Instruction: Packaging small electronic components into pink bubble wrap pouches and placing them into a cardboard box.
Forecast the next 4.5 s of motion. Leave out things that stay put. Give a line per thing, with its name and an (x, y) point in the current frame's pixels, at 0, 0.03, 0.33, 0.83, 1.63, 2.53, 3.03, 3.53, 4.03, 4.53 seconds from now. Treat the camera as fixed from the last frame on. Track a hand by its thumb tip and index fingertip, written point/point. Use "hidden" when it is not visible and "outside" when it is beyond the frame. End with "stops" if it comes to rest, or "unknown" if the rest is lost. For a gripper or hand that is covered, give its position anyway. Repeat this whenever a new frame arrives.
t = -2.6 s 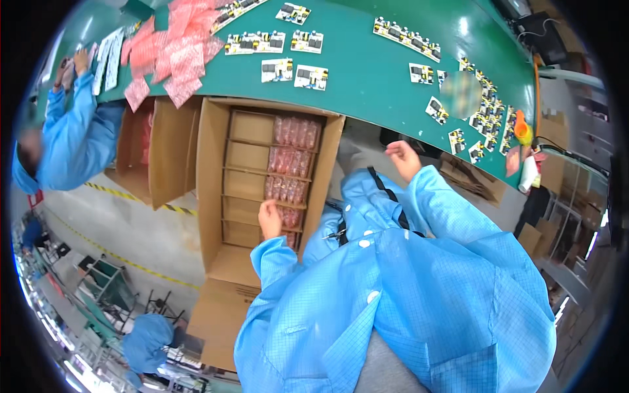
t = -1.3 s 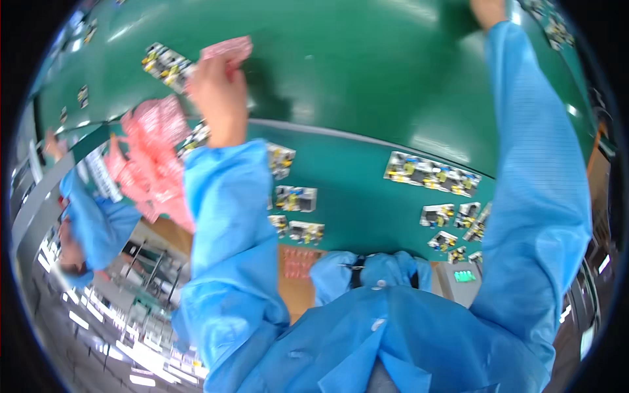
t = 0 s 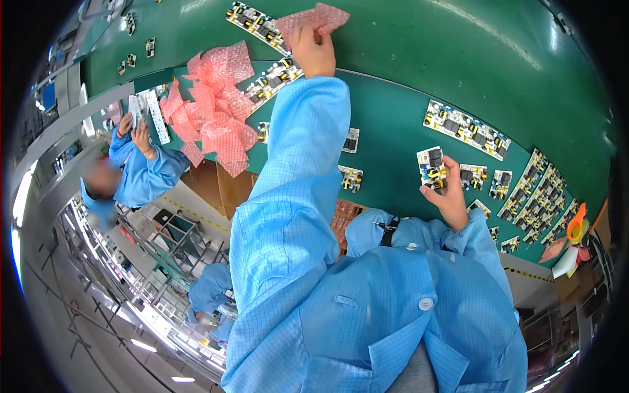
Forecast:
pink bubble wrap pouch: (327, 18) (330, 18) (368, 44) (375, 53) hidden (385, 37) (416, 142) (438, 172) stops
pink bubble wrap pouch: (295, 27) (296, 26) (324, 30) (312, 24) (312, 24) (312, 24) (382, 53) (388, 122) (390, 160) (392, 163)
small circuit board: (431, 168) (433, 168) (435, 142) (339, 21) (354, 22) (408, 45) (452, 158) (456, 184) (434, 184) (431, 185)
left hand: (328, 33)/(325, 28) (327, 33)/(325, 28) (358, 61)/(359, 49) (325, 71)/(293, 43) (325, 79)/(304, 55) (302, 69)/(276, 54) (379, 71)/(374, 59) (402, 156)/(401, 126) (395, 174)/(396, 160) (393, 185)/(403, 172)
right hand: (424, 188)/(439, 157) (424, 186)/(439, 155) (427, 162)/(445, 132) (332, 42)/(345, 26) (352, 36)/(354, 28) (404, 52)/(403, 47) (452, 171)/(447, 148) (438, 197)/(467, 177) (423, 201)/(446, 178) (420, 199)/(440, 179)

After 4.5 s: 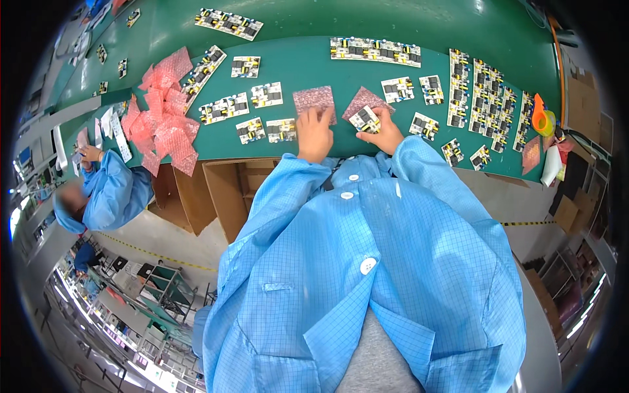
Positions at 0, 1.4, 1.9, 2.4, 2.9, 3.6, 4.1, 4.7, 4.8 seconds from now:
pink bubble wrap pouch: (363, 104) (327, 129) (326, 131) (324, 128) (325, 128) (326, 123) (320, 127) (316, 136) (317, 136)
pink bubble wrap pouch: (314, 103) (340, 79) stops
small circuit board: (365, 120) (368, 116) (357, 120) (356, 123) (353, 128) (346, 123) (340, 122) (341, 130) (341, 131)
left hand: (326, 128)/(331, 111) (335, 132)/(334, 130) (335, 132)/(333, 129) (331, 133)/(331, 129) (331, 132)/(332, 129) (327, 131)/(327, 128) (325, 133)/(323, 130) (323, 149)/(323, 144) (324, 148)/(324, 144)
right hand: (359, 134)/(373, 114) (367, 131)/(376, 112) (367, 131)/(370, 115) (367, 134)/(367, 116) (364, 137)/(364, 121) (355, 129)/(358, 115) (353, 134)/(352, 115) (357, 143)/(353, 121) (356, 143)/(352, 121)

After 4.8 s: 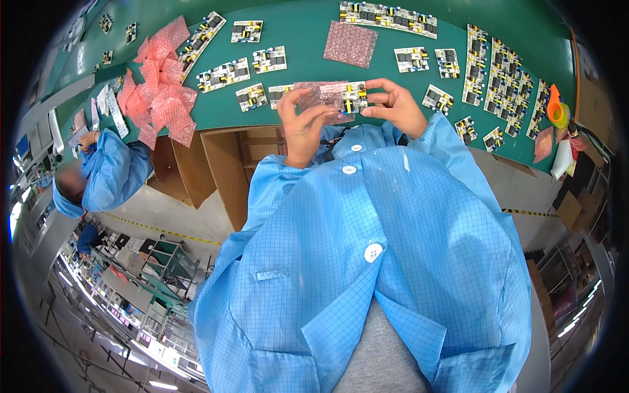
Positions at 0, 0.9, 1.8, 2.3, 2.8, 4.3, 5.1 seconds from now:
pink bubble wrap pouch: (323, 101) (329, 96) (319, 105) (321, 104) (327, 94) (305, 23) (305, 23)
pink bubble wrap pouch: (351, 44) (351, 44) (351, 44) (351, 44) (351, 44) (348, 61) (349, 55)
small circuit board: (350, 97) (341, 98) (327, 102) (328, 103) (331, 95) (306, 23) (306, 23)
small circuit board: hidden hidden hidden hidden outside outside (380, 12)
left hand: (332, 115)/(331, 110) (339, 106)/(340, 101) (337, 100)/(335, 80) (321, 91)/(330, 78) (322, 85)/(332, 70) (354, 74)/(339, 50) (272, 4)/(263, 6)
right hand: (366, 111)/(362, 88) (356, 110)/(354, 89) (356, 107)/(346, 82) (355, 109)/(344, 86) (357, 106)/(341, 80) (350, 6)/outside (390, 43)/(390, 17)

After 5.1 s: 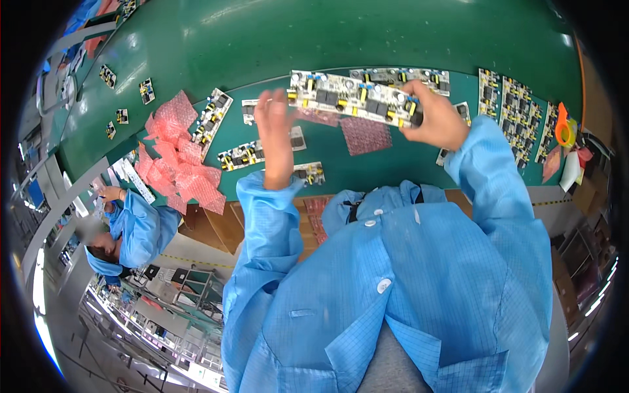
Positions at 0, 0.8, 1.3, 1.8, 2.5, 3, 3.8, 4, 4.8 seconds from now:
pink bubble wrap pouch: (366, 135) (366, 135) (366, 135) (366, 135) (366, 135) (366, 135) (365, 129) (365, 132) (377, 128)
small circuit board: (397, 107) (394, 217) (390, 166) (401, 166) (401, 166) (401, 166) (401, 166) (403, 169) (415, 162)
small circuit board: (354, 97) (360, 212) (341, 202) (354, 207) (354, 203) (338, 163) (347, 163) stops
small circuit board: (311, 89) (322, 204) (301, 202) (321, 203) (314, 200) (245, 180) (248, 186) stops
left hand: (283, 107)/(271, 92) (303, 188)/(321, 177) (279, 201)/(294, 182) (298, 196)/(319, 183) (291, 196)/(304, 184) (226, 194)/(232, 174) (354, 157)/(350, 144) (374, 142)/(379, 128) (386, 129)/(388, 113)
right hand: (406, 128)/(405, 95) (396, 225)/(396, 196) (396, 174)/(391, 153) (363, 214)/(355, 177) (361, 211)/(352, 188) (346, 170)/(339, 146) (379, 128)/(389, 105) (404, 158)/(412, 135) (397, 166)/(412, 141)

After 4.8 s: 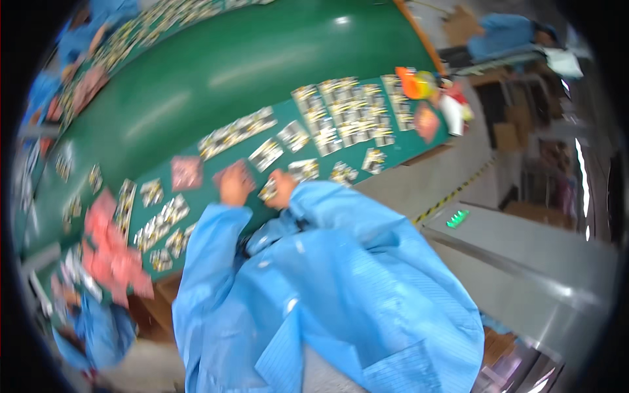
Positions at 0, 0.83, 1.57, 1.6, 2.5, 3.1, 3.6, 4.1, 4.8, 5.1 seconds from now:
pink bubble wrap pouch: (234, 178) (236, 179) (248, 188) (248, 188) (263, 184) (256, 181) (247, 186) (238, 196) (232, 187) (224, 173)
small circuit board: (270, 189) (279, 195) (277, 187) (278, 185) (280, 184) (270, 184) (262, 185) (247, 193) (235, 185) (225, 172)
left hand: (247, 178)/(244, 164) (250, 184)/(244, 176) (258, 191)/(257, 189) (259, 192)/(257, 189) (267, 196)/(265, 193) (260, 192)/(259, 188) (253, 192)/(251, 188) (240, 197)/(239, 194) (229, 182)/(229, 178) (217, 181)/(204, 178)
right hand: (268, 204)/(274, 179) (280, 195)/(282, 189) (290, 193)/(289, 179) (289, 192)/(289, 177) (287, 190)/(289, 178) (277, 191)/(278, 180) (273, 185)/(274, 174) (260, 198)/(260, 181) (249, 186)/(245, 176) (233, 174)/(236, 165)

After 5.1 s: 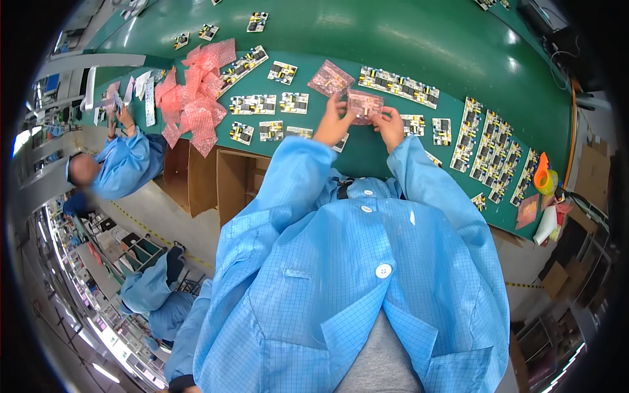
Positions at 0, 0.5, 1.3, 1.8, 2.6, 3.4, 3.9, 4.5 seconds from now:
small circuit board: (339, 141) (327, 136) (373, 157) (379, 157) (386, 149) (374, 138) (370, 143) (371, 145)
pink bubble wrap pouch: (203, 140) (203, 140) (204, 130) (216, 102) (336, 143) stops
left hand: (354, 110)/(341, 98) (248, 145)/(241, 141) (227, 119)/(221, 119) (245, 111)/(240, 103) (350, 146)/(350, 133) (350, 145)/(348, 142) stops
right hand: (370, 116)/(376, 110) (331, 151)/(327, 120) (371, 167)/(375, 146) (376, 154)/(384, 147) (392, 161)/(399, 149) (382, 150)/(388, 134) (380, 151)/(383, 135) (381, 149)/(383, 138)

